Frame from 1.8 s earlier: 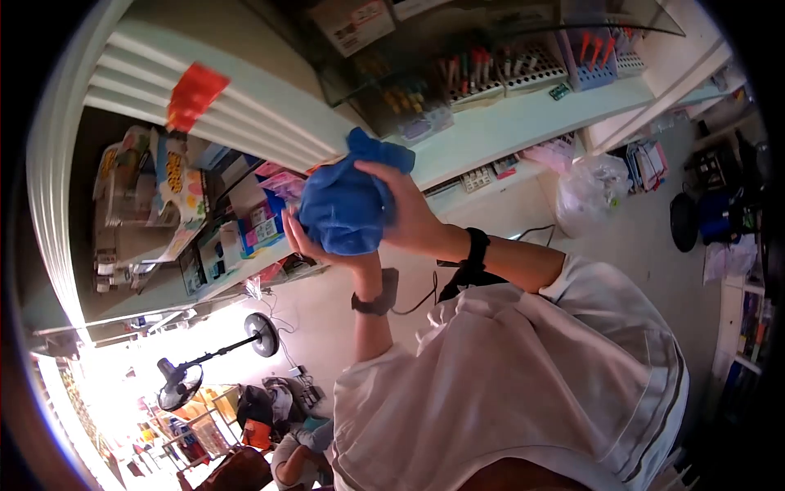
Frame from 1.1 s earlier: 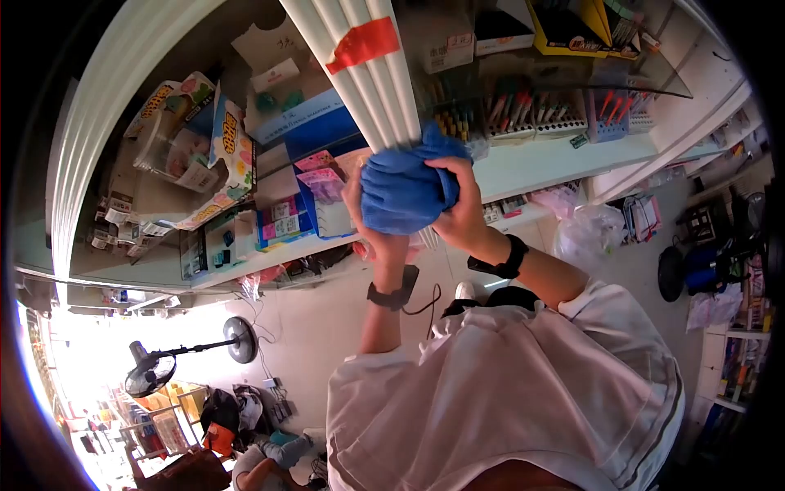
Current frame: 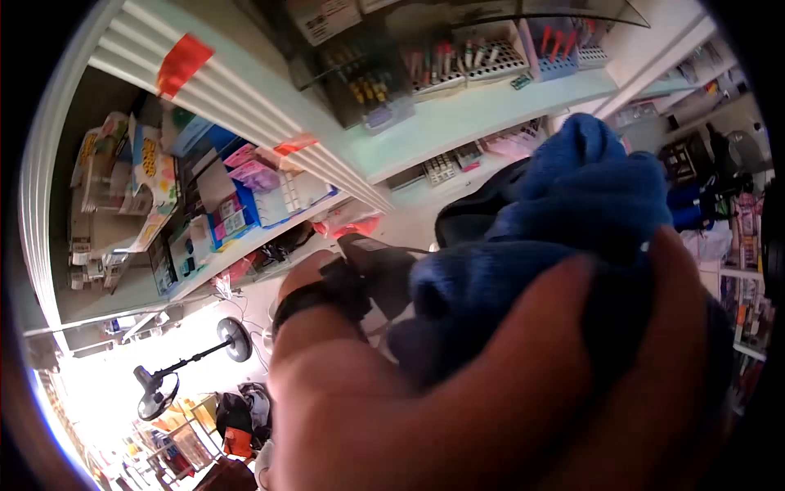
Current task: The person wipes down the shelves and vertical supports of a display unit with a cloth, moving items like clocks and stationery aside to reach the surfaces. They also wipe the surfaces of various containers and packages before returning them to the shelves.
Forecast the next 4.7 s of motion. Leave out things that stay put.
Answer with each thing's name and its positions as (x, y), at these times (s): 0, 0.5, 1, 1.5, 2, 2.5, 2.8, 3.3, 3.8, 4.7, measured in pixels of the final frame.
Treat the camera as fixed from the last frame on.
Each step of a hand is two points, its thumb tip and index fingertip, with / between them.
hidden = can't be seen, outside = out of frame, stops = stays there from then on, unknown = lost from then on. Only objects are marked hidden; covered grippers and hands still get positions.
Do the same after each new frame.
blue cleaning cloth: (564, 239) (672, 237) (441, 171) (276, 156) (221, 242) (160, 264) (158, 269) (201, 176) (227, 167) (129, 111)
left hand: (600, 372)/(686, 407) (663, 342)/(692, 307) (392, 172)/(361, 135) (252, 146)/(221, 133) (147, 312)/(112, 235) (118, 381)/(103, 322) (138, 396)/(124, 307) (204, 188)/(166, 171) (224, 164)/(195, 137) (134, 107)/(108, 80)
right hand: (517, 300)/(549, 233) (651, 244)/(664, 214) (453, 195)/(472, 123) (287, 170)/(302, 126) (270, 222)/(302, 155) (246, 289)/(252, 237) (234, 278)/(227, 234) (236, 197)/(187, 186) (257, 194)/(200, 181) (155, 144)/(108, 141)

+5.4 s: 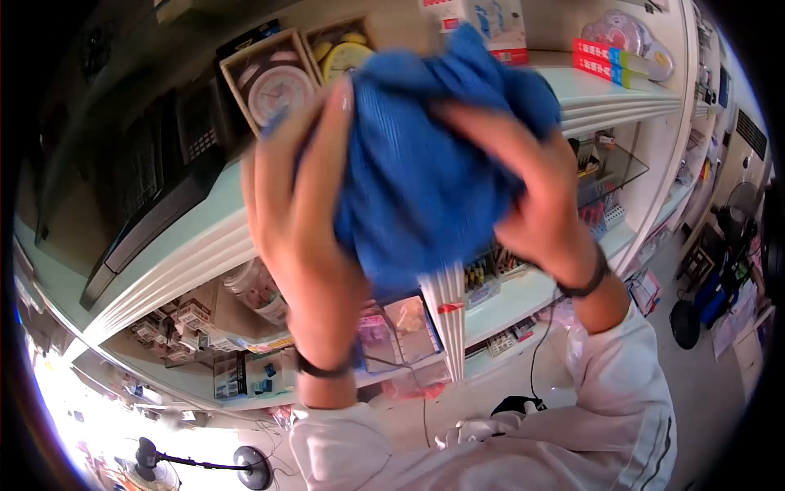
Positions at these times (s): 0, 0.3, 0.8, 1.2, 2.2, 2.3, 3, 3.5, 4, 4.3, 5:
blue cleaning cloth: (423, 166) (485, 91) (459, 99) (538, 85) (537, 86) (506, 90) (478, 99) (322, 131) (294, 162) (371, 121) (535, 87)
left hand: (372, 164)/(344, 90) (443, 101)/(446, 76) (424, 113)/(435, 91) (499, 77)/(496, 64) (497, 91)/(507, 75) (469, 100)/(478, 82) (421, 109)/(446, 88) (268, 149)/(290, 124) (225, 197)/(251, 155) (299, 142)/(334, 108) (517, 87)/(528, 62)
right hand: (455, 181)/(434, 117) (514, 96)/(498, 73) (502, 107)/(473, 84) (562, 82)/(535, 62) (570, 93)/(547, 78) (547, 99)/(522, 86) (521, 100)/(498, 90) (355, 118)/(339, 112) (330, 155)/(315, 143) (405, 105)/(383, 100) (553, 84)/(534, 76)

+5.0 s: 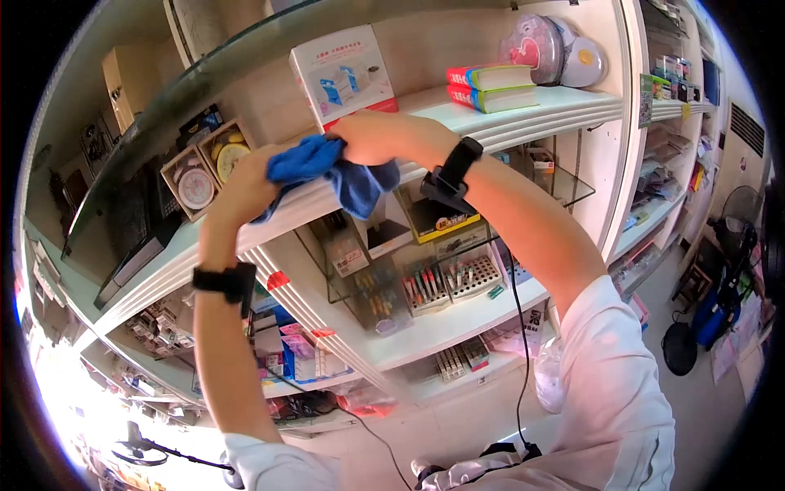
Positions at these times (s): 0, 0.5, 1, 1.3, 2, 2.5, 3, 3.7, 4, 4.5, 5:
blue cleaning cloth: (319, 163) (395, 137) (395, 124) (397, 137) (480, 153) (417, 169) (413, 175) (581, 103) (588, 95) (578, 100) (589, 95)
left hand: (284, 177)/(300, 149) (353, 153)/(371, 128) (366, 134)/(374, 118) (357, 152)/(378, 120) (455, 184)/(470, 157) (391, 202)/(395, 173) (398, 210)/(395, 171) (560, 121)/(575, 89) (572, 88)/(574, 82) (571, 91)/(569, 90) (579, 92)/(570, 87)
right hand: (347, 151)/(337, 146) (424, 134)/(416, 130) (414, 119)/(399, 114) (425, 143)/(409, 118) (491, 168)/(481, 150) (433, 185)/(423, 166) (424, 182)/(409, 161) (587, 113)/(587, 90) (593, 101)/(591, 88) (589, 111)/(588, 99) (602, 98)/(596, 91)

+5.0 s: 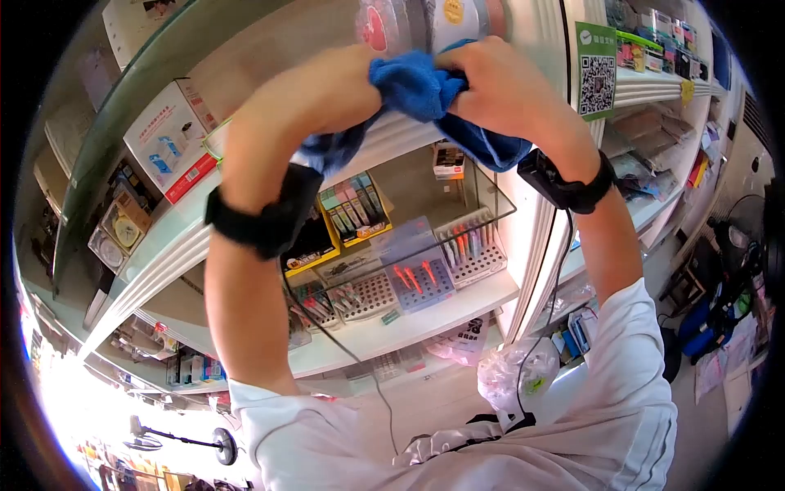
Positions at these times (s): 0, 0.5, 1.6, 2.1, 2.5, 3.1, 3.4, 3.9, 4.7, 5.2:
blue cleaning cloth: (415, 90) (428, 78) (435, 94) (421, 118) (448, 214) (435, 239) (465, 211) (414, 264) (337, 297) (246, 327)
left hand: (382, 94)/(378, 84) (393, 70)/(391, 65) (390, 101)/(404, 75) (382, 129)/(404, 83) (429, 234)/(438, 201) (415, 251)/(423, 225) (446, 219)/(453, 197) (394, 288)/(400, 249) (315, 307)/(317, 285) (235, 334)/(231, 319)
right hand: (444, 90)/(436, 76) (442, 63)/(438, 58) (465, 106)/(459, 88) (450, 123)/(435, 95) (463, 216)/(452, 199) (458, 236)/(445, 224) (480, 219)/(475, 205) (438, 267)/(418, 245) (359, 290)/(338, 279) (257, 329)/(247, 322)

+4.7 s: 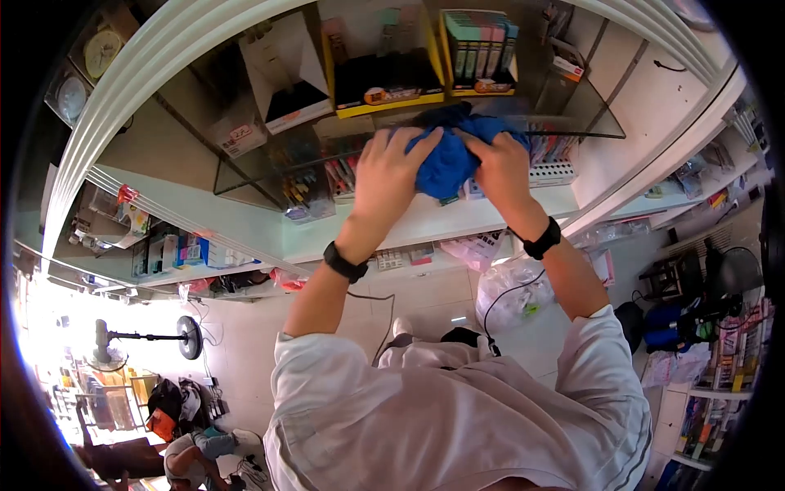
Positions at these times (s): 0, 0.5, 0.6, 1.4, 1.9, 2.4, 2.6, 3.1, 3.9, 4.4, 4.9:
blue cleaning cloth: (450, 156) (270, 188) (284, 186) (279, 212) (363, 227) (348, 251) (347, 236) (359, 242) (243, 264) (148, 233) (160, 235)
left hand: (410, 164)/(436, 131) (247, 200)/(248, 173) (262, 195)/(266, 168) (270, 227)/(262, 206) (350, 244)/(351, 217) (329, 261)/(333, 242) (332, 249)/(334, 230) (347, 255)/(342, 234) (239, 259)/(222, 244) (150, 223)/(130, 207) (157, 226)/(138, 209)
right hand: (474, 155)/(454, 132) (290, 190)/(274, 178) (312, 188)/(295, 176) (307, 231)/(282, 213) (375, 242)/(368, 223) (362, 265)/(355, 253) (360, 254)/(354, 240) (375, 255)/(362, 237) (244, 272)/(259, 244) (155, 247)/(149, 207) (171, 251)/(164, 212)

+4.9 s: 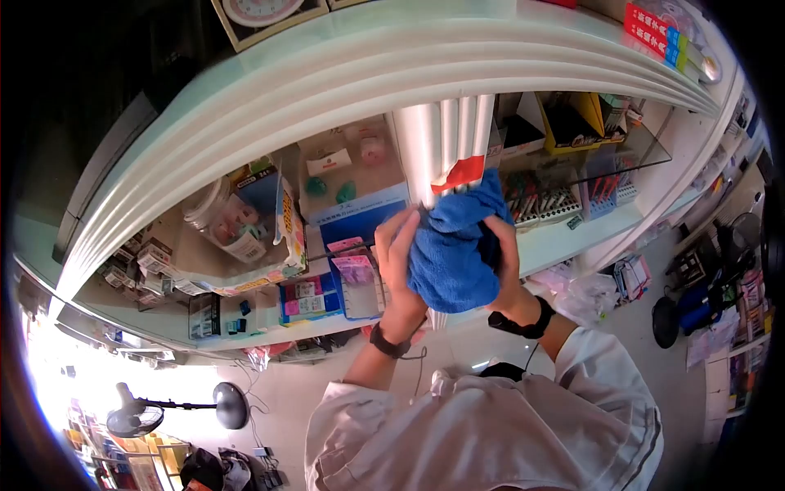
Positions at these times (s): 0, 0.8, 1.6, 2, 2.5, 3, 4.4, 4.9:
blue cleaning cloth: (456, 248) (509, 118) (324, 28) (381, 19) (361, 8) (340, 7) (431, 4) (415, 7)
left hand: (436, 239)/(411, 210) (378, 128)/outside (227, 66)/(244, 39) (269, 47)/(300, 2) (265, 29)/(289, 13) (254, 23)/(278, 11) (325, 6)/outside (324, 8)/outside
right hand: (449, 274)/(478, 216) (505, 196)/(533, 51) (360, 15)/(356, 8) (438, 11)/(429, 3) outside (389, 1)/outside (466, 10)/(464, 2) (483, 6)/(462, 2)

